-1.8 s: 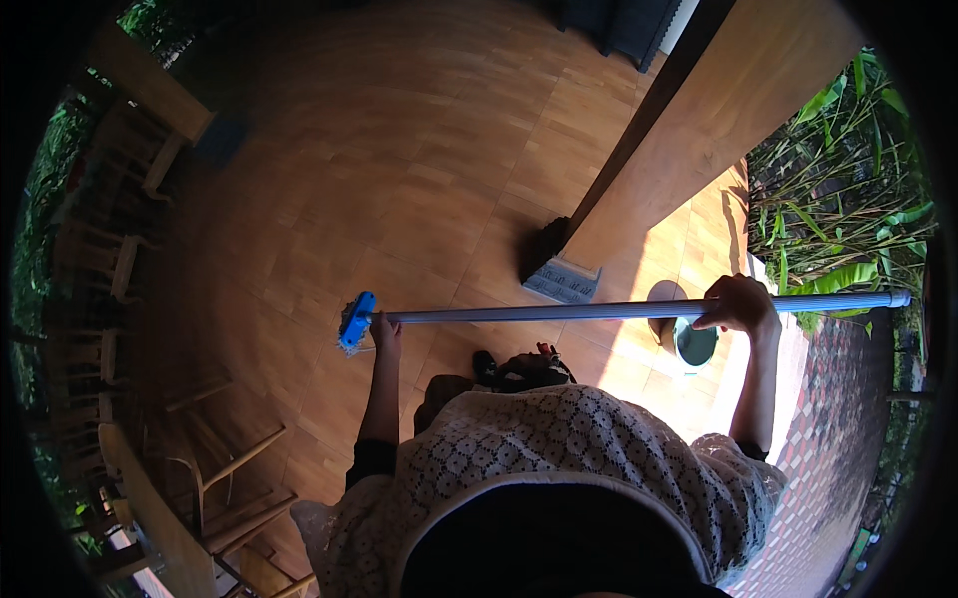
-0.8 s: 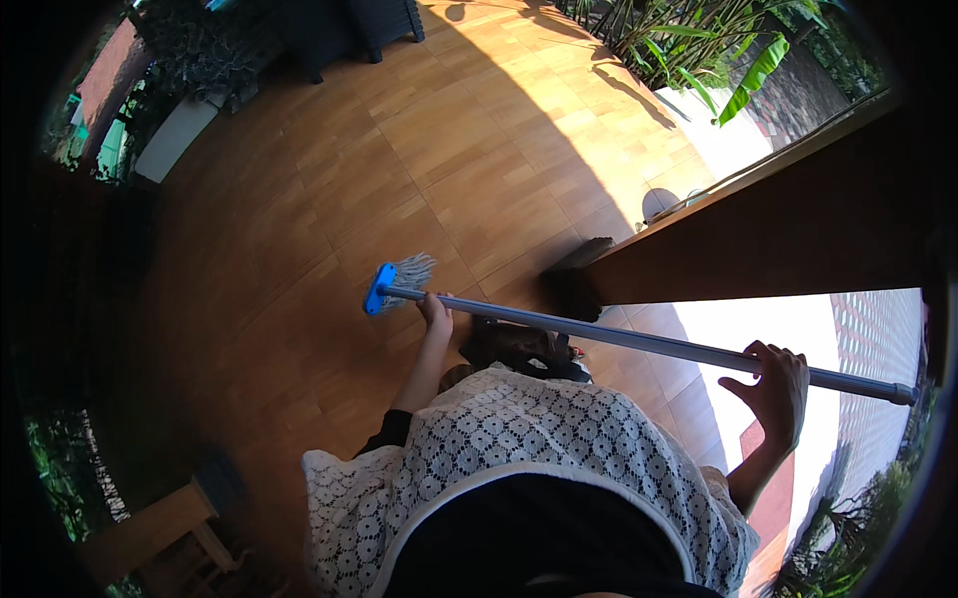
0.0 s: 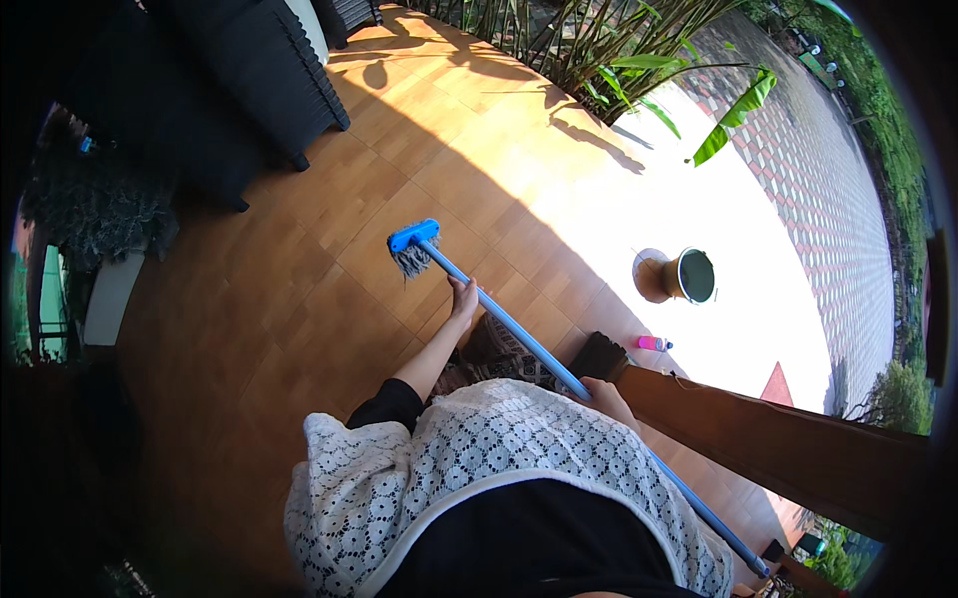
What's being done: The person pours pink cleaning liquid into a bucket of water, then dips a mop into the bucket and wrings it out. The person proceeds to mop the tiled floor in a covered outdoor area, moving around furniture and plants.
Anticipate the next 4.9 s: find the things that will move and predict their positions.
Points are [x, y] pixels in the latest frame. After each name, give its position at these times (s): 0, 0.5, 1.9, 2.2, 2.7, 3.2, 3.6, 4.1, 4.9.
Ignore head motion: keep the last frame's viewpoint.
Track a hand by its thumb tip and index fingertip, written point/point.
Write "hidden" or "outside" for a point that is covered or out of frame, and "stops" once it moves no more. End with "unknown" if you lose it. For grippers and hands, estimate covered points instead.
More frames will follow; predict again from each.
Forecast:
string mop with blue handle: [506, 320] [450, 107] [381, 44] [405, 58] [486, 85] [407, 27] [514, 113] [462, 28] [526, 90]
left hand: [472, 276]/[458, 268] [424, 93]/[411, 98] [414, 68]/[412, 65] [448, 88]/[445, 80] [557, 96]/[553, 94] [426, 55]/[425, 53] [600, 142]/[600, 141] [494, 57]/[494, 53] [606, 108]/[608, 108]
right hand: [568, 394]/[575, 391] [506, 158]/[512, 161] [447, 43]/[447, 51] [499, 69]/[491, 80] [623, 92]/[619, 100] [466, 49]/[456, 55] [662, 137]/[651, 150] [527, 50]/[513, 56] [656, 94]/[646, 109]

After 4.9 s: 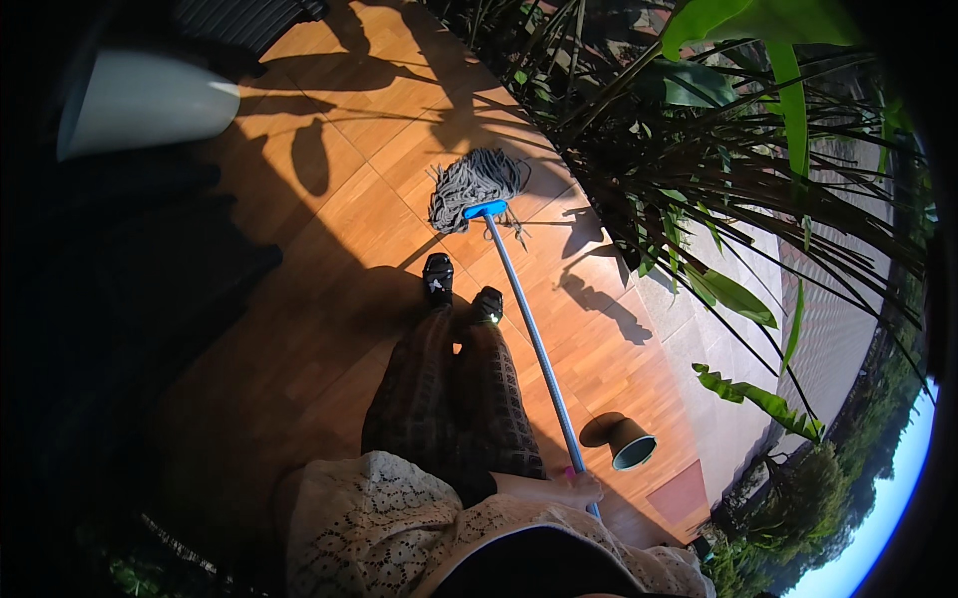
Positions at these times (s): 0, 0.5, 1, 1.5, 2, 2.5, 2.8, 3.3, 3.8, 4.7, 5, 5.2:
string mop with blue handle: [530, 321] [448, 185] [602, 310] [544, 345] [412, 414] [556, 400] [416, 464] [290, 490] [413, 503] [291, 537] [267, 517] [263, 512]
left hand: [582, 503]/[587, 496] [480, 274]/[481, 275] [651, 396]/[654, 385] [612, 352]/[609, 342] [452, 361]/[448, 362] [629, 370]/[633, 358] [503, 452]/[504, 443] [308, 440]/[302, 437] [467, 440]/[465, 438] [326, 509]/[322, 512] [281, 480]/[278, 484] [284, 471]/[280, 475]
right hand: [619, 551]/[600, 552] [515, 373]/[515, 359] [711, 479]/[714, 470] [809, 440]/[821, 430] [659, 452]/[647, 453] outside outside [367, 551]/[382, 550] outside outside [317, 567]/[323, 567] [320, 573]/[330, 572]

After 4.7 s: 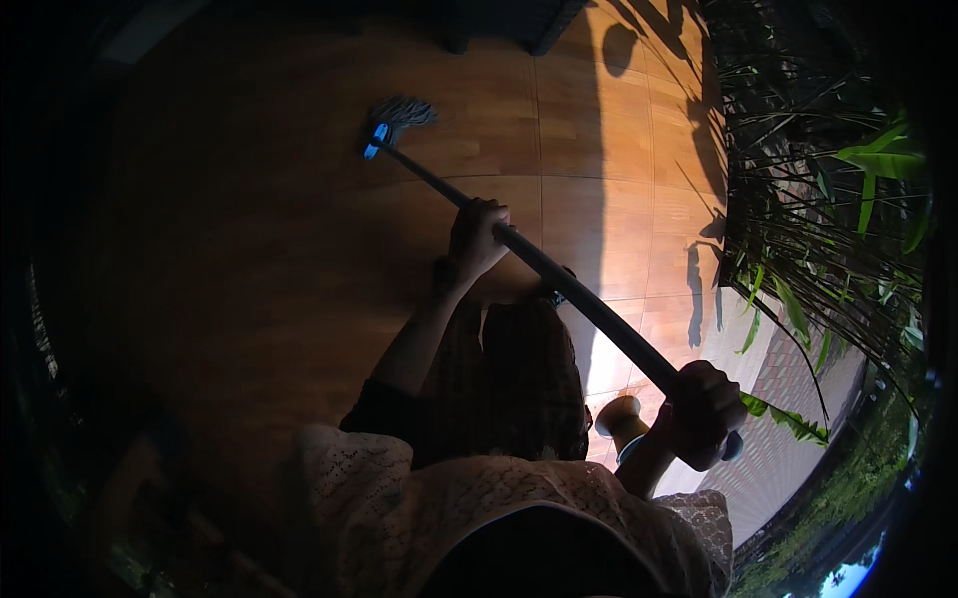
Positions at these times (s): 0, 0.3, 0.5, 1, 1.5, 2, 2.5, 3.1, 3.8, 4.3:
string mop with blue handle: [461, 202] [306, 208] [348, 175] [630, 178] [430, 124] [206, 178] [405, 142] [171, 140] [275, 205] [234, 53]
left hand: [505, 234]/[498, 232] [337, 209]/[327, 209] [388, 185]/[376, 185] [660, 241]/[653, 233] [506, 184]/[493, 181] [264, 178]/[259, 181] [454, 169]/[445, 167] [231, 147]/[221, 150] [297, 293]/[295, 286] [229, 102]/[220, 83]
right hand: [707, 439]/[694, 431] [423, 317]/[437, 326] [503, 300]/[513, 314] [790, 472]/[767, 456] [909, 393]/[874, 364] [275, 188]/[295, 204] [720, 502]/[726, 499] [142, 175]/[154, 185] [289, 418]/[306, 416] [234, 120]/[232, 122]

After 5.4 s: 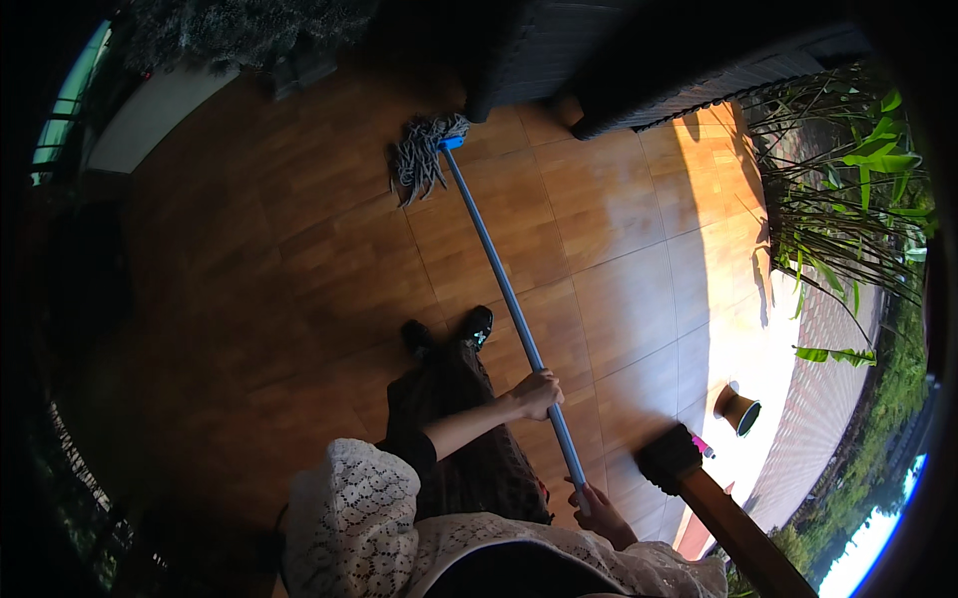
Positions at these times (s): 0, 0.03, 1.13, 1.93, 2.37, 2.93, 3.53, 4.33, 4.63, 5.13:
string mop with blue handle: [501, 277] [494, 258] [412, 313] [430, 414] [400, 405] [224, 285] [322, 419] [199, 200] [272, 265] [339, 375]
left hand: [548, 408]/[547, 408] [542, 385]/[542, 384] [488, 448]/[490, 440] [491, 533]/[494, 527] [469, 520]/[477, 514] [273, 323]/[274, 313] [362, 462]/[359, 455] [244, 262]/[244, 244] [326, 394]/[337, 381] [394, 504]/[396, 499]
right hand: [587, 487]/[569, 484] [581, 466]/[567, 460] [544, 506]/[536, 512] [528, 584]/[530, 583] [521, 574]/[526, 577] [275, 378]/[290, 359] [411, 583]/[426, 572] [229, 279]/[236, 287] [328, 422]/[329, 422] [437, 561]/[449, 555]

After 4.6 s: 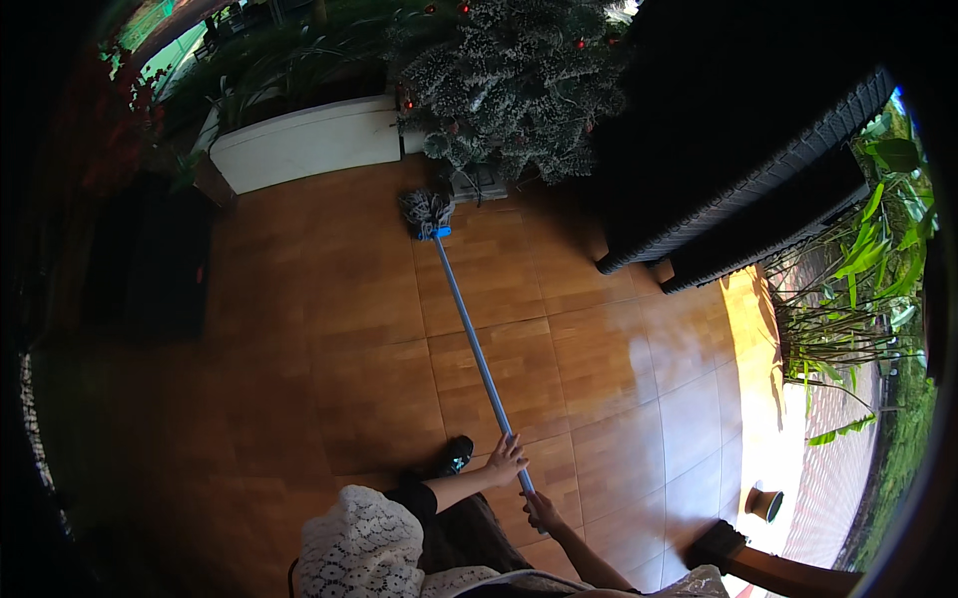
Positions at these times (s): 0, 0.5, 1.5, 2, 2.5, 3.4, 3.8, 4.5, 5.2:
string mop with blue handle: [477, 351] [523, 457] [394, 373] [408, 513] [331, 380] [396, 477] [310, 364] [278, 351] [201, 306]
left hand: [510, 473]/[522, 461] [589, 556]/[589, 551] [419, 434]/[417, 429] outside [364, 433]/[364, 422] [449, 592]/[456, 579] [351, 441]/[355, 433] [308, 441]/[311, 426] [226, 353]/[223, 350]
right hand: [529, 492]/[518, 496] [628, 594]/[631, 591] [430, 494]/[441, 469] outside [368, 480]/[373, 461] outside [345, 471]/[357, 457] [292, 470]/[308, 457] [212, 375]/[221, 368]

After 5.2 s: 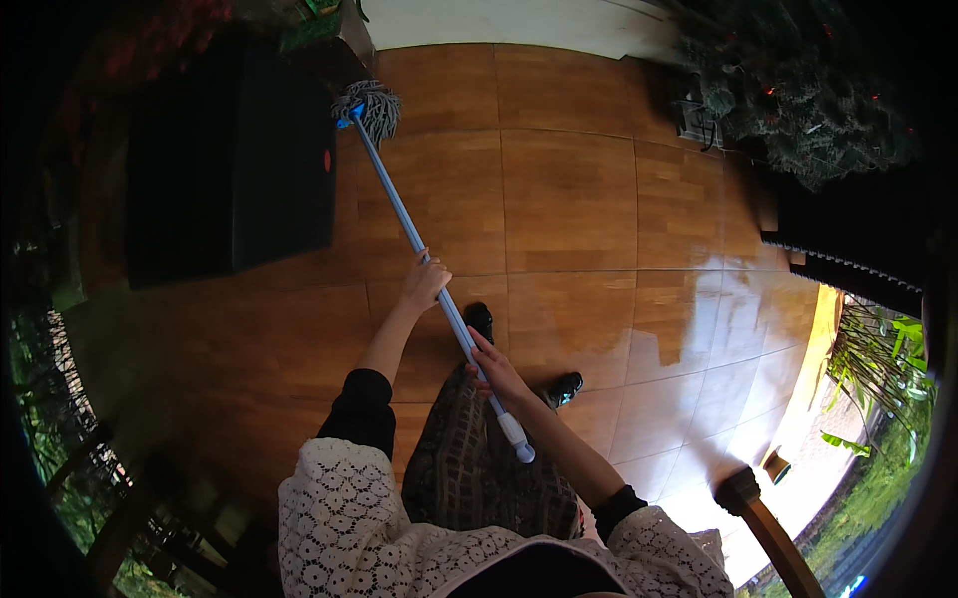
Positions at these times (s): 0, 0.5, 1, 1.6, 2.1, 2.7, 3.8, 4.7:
string mop with blue handle: [410, 232] [534, 312] [509, 164] [530, 385] [498, 405] [454, 409] [566, 500] [547, 536]
left hand: [449, 297]/[447, 294] [573, 445]/[575, 442] [507, 204]/[511, 210] [563, 479]/[561, 475] [526, 482]/[526, 477] [488, 492]/[496, 480] [569, 530]/[567, 527] [550, 504]/[544, 506]
right hand: [483, 356]/[478, 336] [605, 500]/[593, 482] [537, 271]/[531, 252] [581, 538]/[584, 520] [549, 531]/[553, 511] [500, 535]/[505, 518] outside/[579, 586] outside/[652, 592]

